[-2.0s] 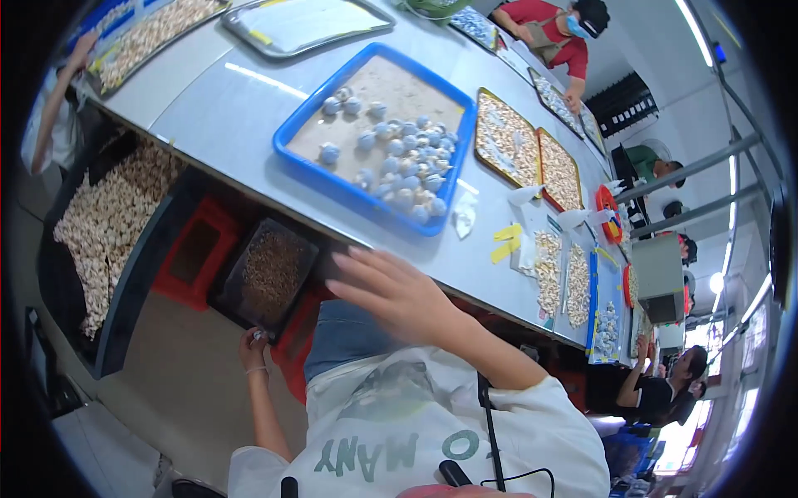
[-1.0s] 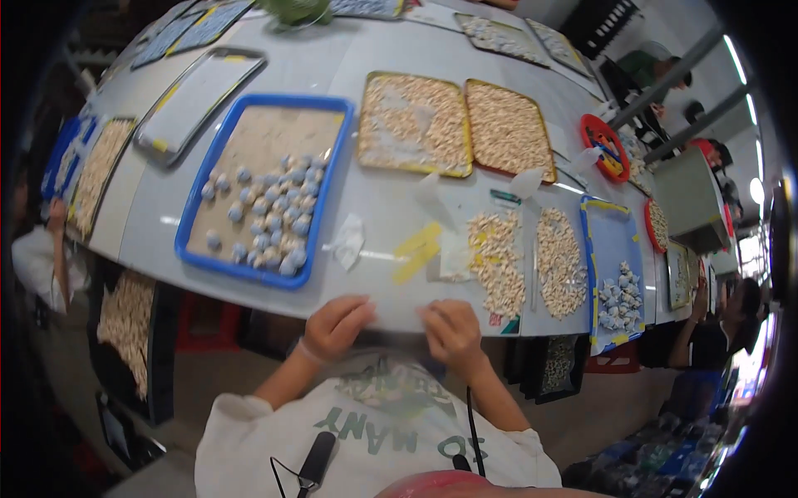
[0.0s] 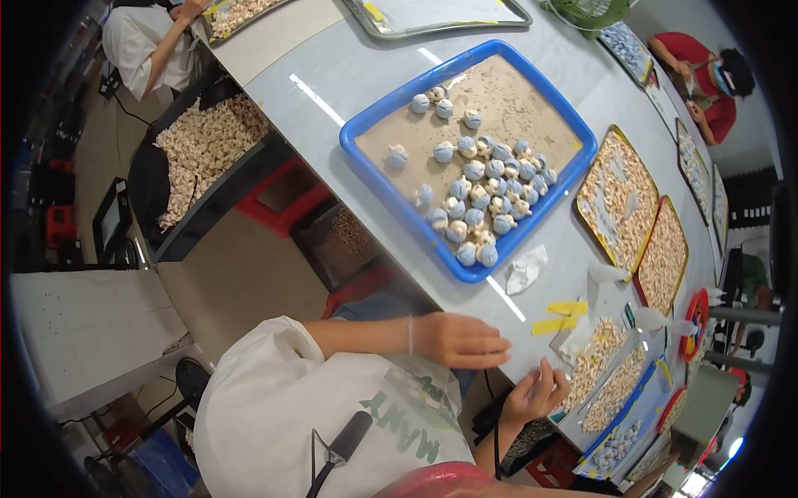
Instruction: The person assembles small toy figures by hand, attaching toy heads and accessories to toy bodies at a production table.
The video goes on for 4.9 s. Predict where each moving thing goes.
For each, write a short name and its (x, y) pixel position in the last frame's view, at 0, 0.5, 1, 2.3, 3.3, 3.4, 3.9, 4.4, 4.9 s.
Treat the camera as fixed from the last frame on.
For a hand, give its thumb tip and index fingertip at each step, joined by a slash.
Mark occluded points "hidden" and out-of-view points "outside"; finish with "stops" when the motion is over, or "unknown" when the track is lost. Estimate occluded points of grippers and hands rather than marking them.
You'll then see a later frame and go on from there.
blue-haired toy head: hidden hidden (480, 328) (540, 357) (546, 355) (544, 357) (540, 362) (544, 359) (556, 344)
small cream toy ear: hidden hidden hidden (602, 376) (609, 372) (611, 367) (591, 350) (558, 377) (565, 374)
left hand: (486, 355)/(504, 352) (483, 362)/(500, 360) (496, 335)/(514, 327) (532, 375)/(550, 348) (540, 362)/(551, 348) (539, 367)/(549, 351) (532, 381)/(550, 359) (532, 378)/(557, 348) (554, 359)/(561, 332)
right hand: (539, 374)/(546, 361) (548, 379)/(556, 365) (529, 374)/(544, 364) (603, 380)/(606, 381) (610, 371)/(617, 369) (612, 366)/(619, 364) (595, 352)/(604, 351) (556, 382)/(569, 378) (567, 377)/(572, 373)

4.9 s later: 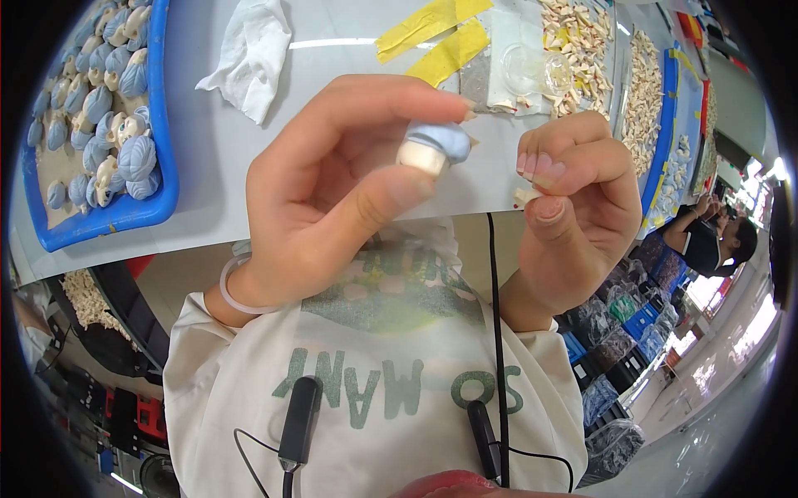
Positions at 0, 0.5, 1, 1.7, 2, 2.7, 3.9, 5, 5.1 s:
blue-haired toy head: (433, 147) (425, 161) (442, 194) (444, 194) (445, 198) (434, 175) (441, 155) (432, 156) (433, 154)
small cream toy ear: (525, 197) (470, 185) (470, 196) (467, 200) (464, 205) (448, 185) (460, 160) (447, 163) (449, 163)
left hand: (444, 214)/(440, 95) (404, 201)/(406, 94) (431, 243)/(433, 163) (430, 207)/(445, 152) (430, 202)/(445, 155) (428, 207)/(419, 134) (429, 177)/(431, 101) (417, 176)/(417, 105) (421, 179)/(421, 107)
right hand: (532, 214)/(546, 176) (480, 201)/(498, 163) (440, 222)/(483, 195) (460, 191)/(493, 178) (473, 183)/(493, 184) (533, 162)/(562, 145) (637, 102)/(638, 94) (665, 155)/(674, 150) (662, 158)/(672, 153)

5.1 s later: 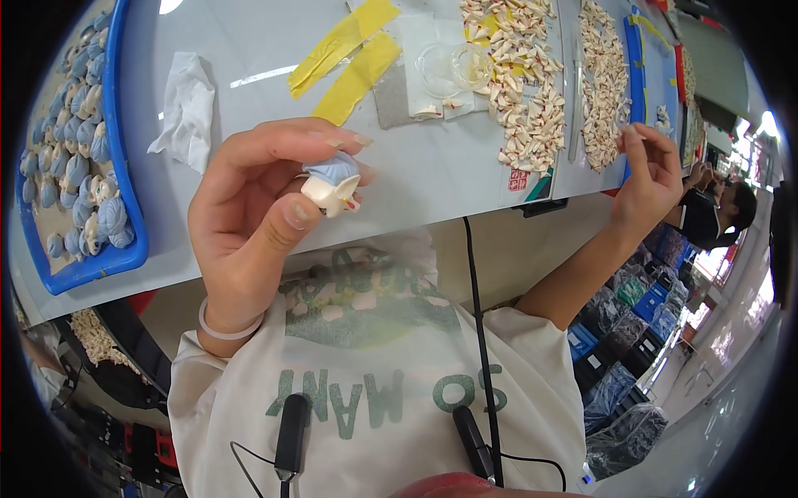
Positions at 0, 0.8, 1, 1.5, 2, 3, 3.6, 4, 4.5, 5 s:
blue-haired toy head: (330, 182) (341, 203) (337, 186) (338, 209) (362, 208) (384, 227) (651, 157) hidden hidden hidden
small cream toy ear: (348, 187) (326, 197) (321, 199) (308, 205) (342, 216) (369, 238) hidden hidden hidden hidden
small cream toy ear: (622, 131) (560, 76) (514, 66) (491, 62) (417, 230) (406, 217) hidden hidden hidden hidden
left hand: (311, 210)/(322, 137) (330, 231)/(349, 157) (334, 210)/(357, 144) (343, 256)/(353, 157) (375, 258)/(367, 154) (389, 236)/(384, 188) (378, 207)/(390, 173) (381, 180)/(402, 156) (387, 179)/(408, 150) unknown
right hand: (635, 134)/(645, 127) (562, 84)/(576, 58) (522, 68)/(529, 45) (504, 68)/(511, 45) (417, 257)/(452, 204) (401, 231)/(436, 185) (651, 151)/(654, 139) (663, 171)/(669, 156) outside outside

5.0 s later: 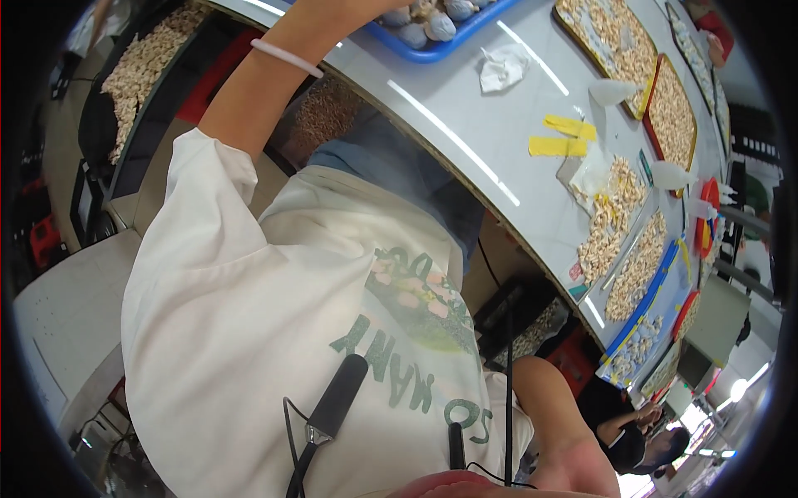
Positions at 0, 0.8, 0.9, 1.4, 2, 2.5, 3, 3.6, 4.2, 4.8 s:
left hand: outside outside outside outside (541, 63)/(548, 45) (542, 53)/(548, 38) (520, 36)/(526, 26) (487, 21)/(490, 14) outside outside
right hand: outside outside outside (608, 377)/(628, 373) (546, 238)/(551, 224) (537, 247)/(544, 241) (496, 282)/(504, 276) (514, 255)/(522, 249) (539, 244)/(545, 240) (535, 245)/(543, 234)

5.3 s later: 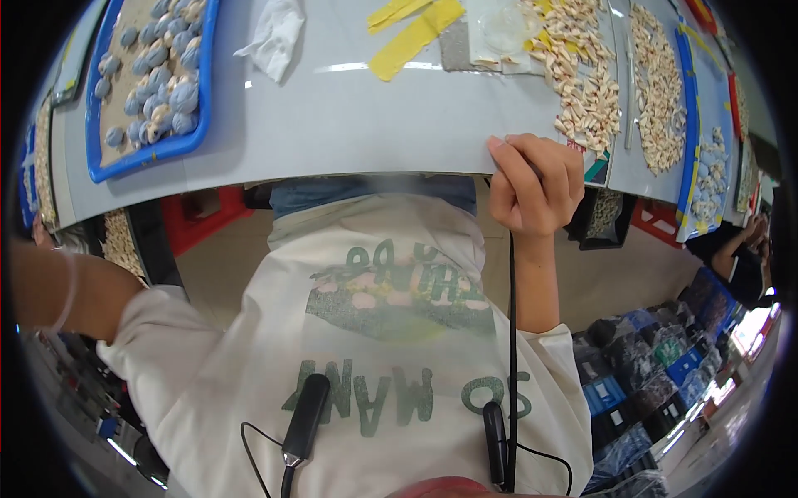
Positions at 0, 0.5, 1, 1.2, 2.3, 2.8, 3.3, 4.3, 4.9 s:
left hand: (67, 79)/(83, 69) (137, 33)/(128, 3) (122, 41)/(129, 19) (129, 66)/(134, 46) (193, 8)/(184, 7) (176, 31)/(172, 25) (171, 75)/(161, 58) (141, 34)/(143, 19) (162, 58)/(159, 41)

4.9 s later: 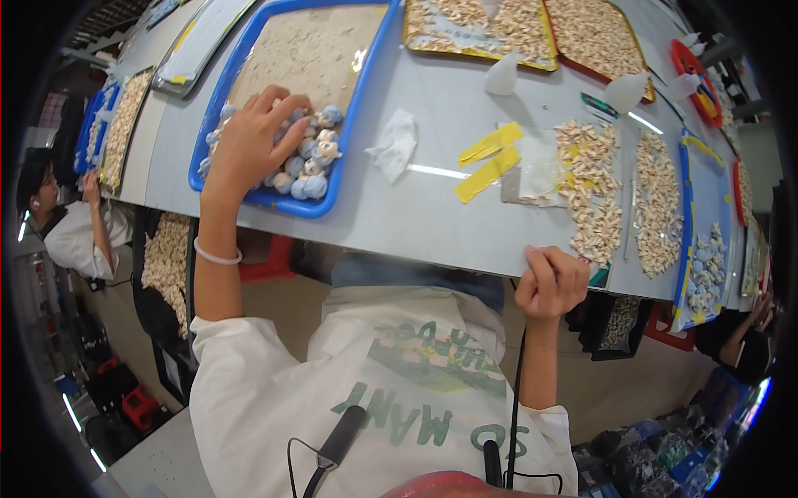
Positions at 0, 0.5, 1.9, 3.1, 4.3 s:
small cream toy ear: hidden hidden (667, 242) (606, 193) (523, 237)
left hand: (301, 121)/(300, 105) (272, 134)/(271, 121) (275, 139)/(277, 118) (467, 188)/(489, 193) (492, 253)/(494, 199)
right hand: (542, 264)/(533, 250) (540, 266)/(533, 250) (665, 246)/(672, 242) (605, 196)/(617, 183) (520, 243)/(543, 229)

